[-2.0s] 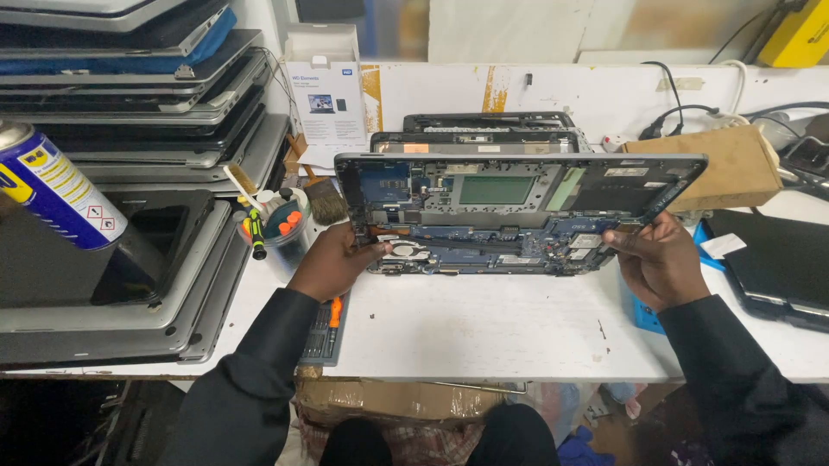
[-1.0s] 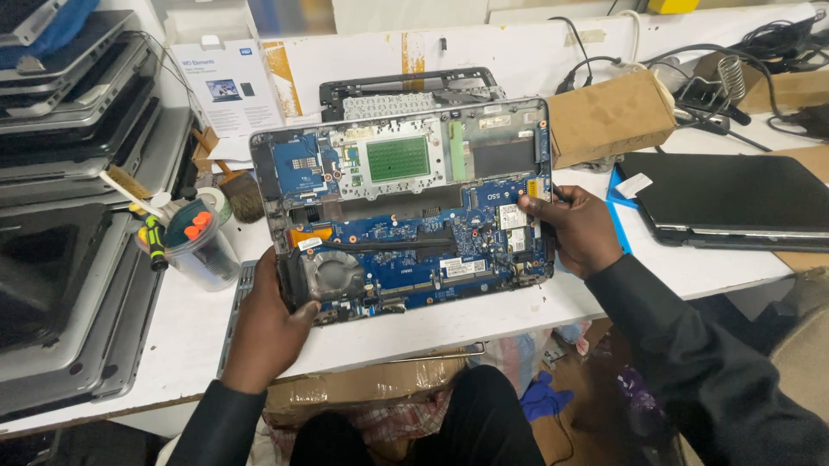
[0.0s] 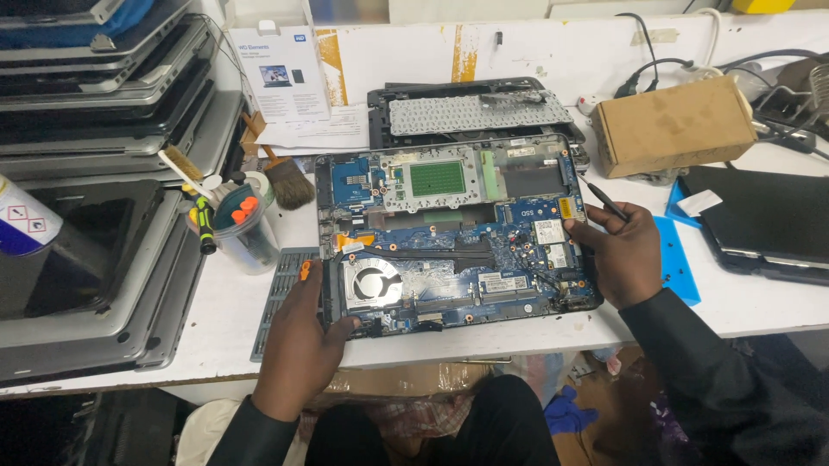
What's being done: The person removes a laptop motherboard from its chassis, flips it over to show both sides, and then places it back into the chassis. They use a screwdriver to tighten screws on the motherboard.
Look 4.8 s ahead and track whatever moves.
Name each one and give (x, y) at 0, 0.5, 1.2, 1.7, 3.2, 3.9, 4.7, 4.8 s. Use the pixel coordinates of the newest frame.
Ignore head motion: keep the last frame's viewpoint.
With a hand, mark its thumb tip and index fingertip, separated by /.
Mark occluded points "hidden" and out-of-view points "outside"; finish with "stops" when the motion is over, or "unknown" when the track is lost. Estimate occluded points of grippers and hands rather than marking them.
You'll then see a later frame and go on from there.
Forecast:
open black laptop chassis: (456, 233) (456, 241) (454, 251) (457, 249) (450, 257) (446, 264) (461, 285) (461, 288)
blue laptop motherboard: (473, 263) (467, 264) (468, 269) (470, 270) (462, 272) (463, 277) (501, 288) (501, 291)
black screwdriver with orange cap: (605, 199) (596, 206) (571, 211) (568, 213) (593, 252) (639, 311) (538, 430) (535, 427)
left hand: (352, 320)/(315, 262) (349, 322)/(338, 307) (351, 320)/(336, 303) (350, 319)/(337, 299) (356, 380)/(348, 340) (361, 319)/(346, 286) (417, 326)/(402, 298) (421, 331)/(404, 302)
right hand: (568, 223)/(596, 209) (563, 226)/(593, 213) (556, 232)/(580, 217) (558, 237)/(581, 221) (574, 289)/(600, 254) (599, 279)/(637, 284) (501, 399)/(483, 390) (488, 396)/(480, 395)

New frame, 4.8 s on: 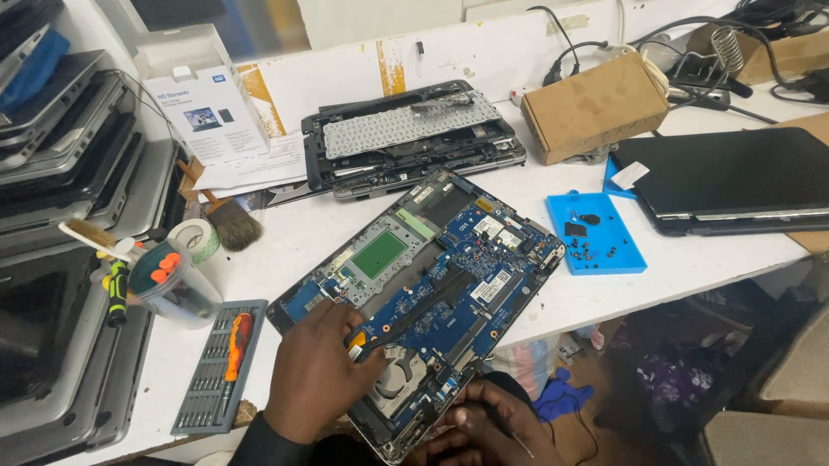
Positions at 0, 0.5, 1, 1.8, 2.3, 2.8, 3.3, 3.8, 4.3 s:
open black laptop chassis: (417, 300) (402, 325) (424, 346) (449, 343) (424, 333) (389, 318) stops
blue laptop motherboard: (453, 298) (444, 298) (451, 308) (445, 304) (413, 278) stops
black screwdriver with orange cap: (505, 427) (551, 389) (609, 391) (567, 297) (488, 214) (397, 297) (140, 225) (119, 283) (119, 283)
left hand: (380, 353)/(359, 326) (420, 400)/(391, 376) (361, 457)/(364, 379) (434, 452)/(427, 464) unknown
right hand: (454, 406)/(448, 406) (515, 385)/(500, 359) (552, 394)/(551, 336) (545, 317)/(537, 288) (467, 219)/(464, 203) (371, 283)/(349, 276) (146, 227)/(148, 238) (138, 285)/(106, 240) (206, 285)/(187, 268)

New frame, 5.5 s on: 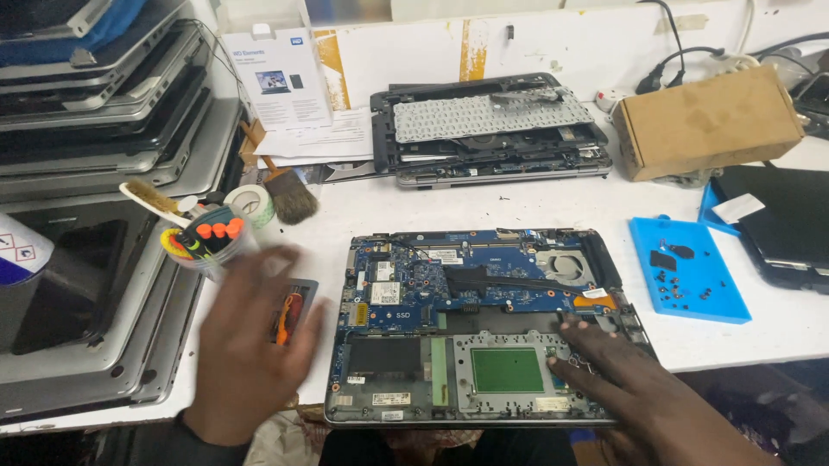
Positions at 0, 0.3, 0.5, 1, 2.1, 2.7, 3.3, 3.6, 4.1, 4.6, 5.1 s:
left hand: (320, 304)/(298, 263) (390, 360)/(390, 305) (345, 336)/(341, 293) (376, 384)/(357, 326) (363, 370)/(349, 319) (372, 361)/(348, 321) stops
right hand: (598, 436)/(552, 362) (617, 424)/(580, 351) (589, 350)/(565, 302) (532, 319)/(516, 274) (539, 304)/(516, 231) (533, 305)/(505, 229) stops

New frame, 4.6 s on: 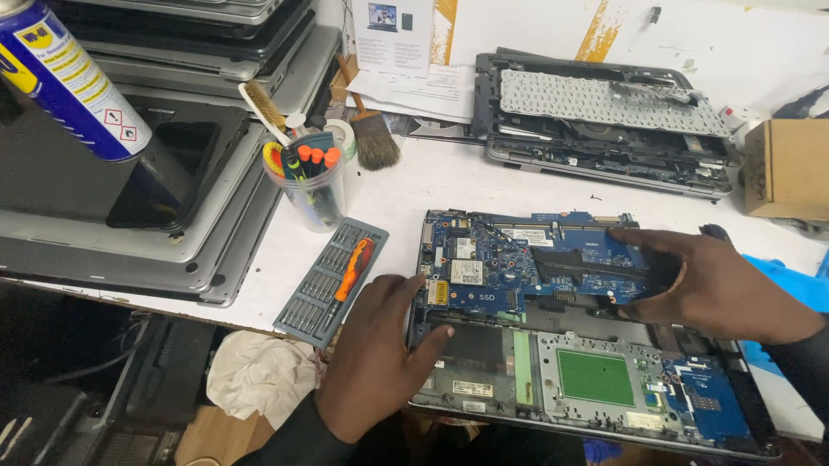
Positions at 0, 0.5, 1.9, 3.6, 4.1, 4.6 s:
open black laptop chassis: (580, 325) (582, 326) (589, 327) outside stops
blue laptop motherboard: (539, 264) (540, 263) (541, 271) (576, 389) (602, 331) (601, 388)
left hand: (447, 330)/(423, 277) (446, 331)/(423, 274) (457, 357)/(426, 275) (414, 442)/(427, 379) (370, 399)/(383, 339) outside/(384, 392)
right hand: (625, 314)/(609, 231) (627, 313)/(610, 230) (626, 316)/(601, 236) (694, 464)/(671, 348) (734, 456)/(799, 337) outside/(826, 398)

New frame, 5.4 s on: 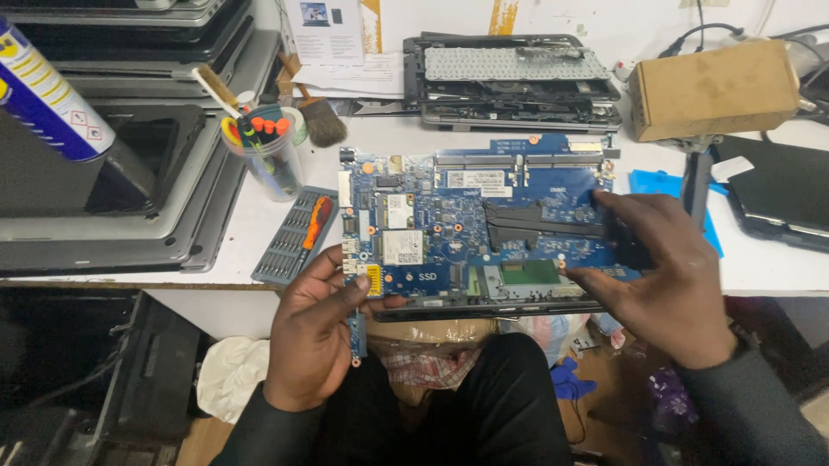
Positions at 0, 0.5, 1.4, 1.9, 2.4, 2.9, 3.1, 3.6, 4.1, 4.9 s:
blue laptop motherboard: (477, 220) (454, 174) (521, 196) (522, 198) (520, 197) (515, 239) (481, 266) (422, 242) (435, 256) (428, 272)
left hand: (365, 279)/(357, 262) (362, 255)/(350, 232) (410, 235)/(407, 203) (410, 247)/(407, 211) (414, 247)/(395, 225) (337, 245)/(387, 243) (447, 279)/(406, 277) (396, 261)/(378, 302) (401, 277)/(396, 309) (404, 292)/(401, 291)
right hand: (567, 268)/(598, 197) (588, 229)/(611, 191) (565, 227)/(560, 209) (568, 220)/(563, 194) (569, 219)/(556, 200) (556, 185)/(533, 166) (510, 208)/(480, 176) (593, 214)/(556, 185) (570, 262)/(571, 209) (568, 269)/(569, 221)

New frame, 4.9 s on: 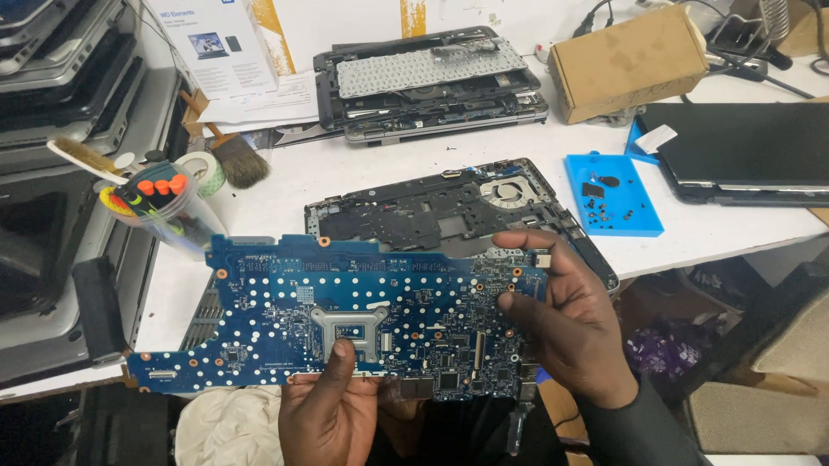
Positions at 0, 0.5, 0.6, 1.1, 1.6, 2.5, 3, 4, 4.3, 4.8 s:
left hand: (344, 341)/(342, 340) (343, 347)/(350, 375) (341, 348)/(356, 390) (344, 348)/(335, 402) (343, 347)/(346, 388) (348, 352)/(336, 330) (345, 347)/(334, 378) (345, 348)/(336, 395) (345, 352)/(326, 372) (345, 349)/(343, 335)

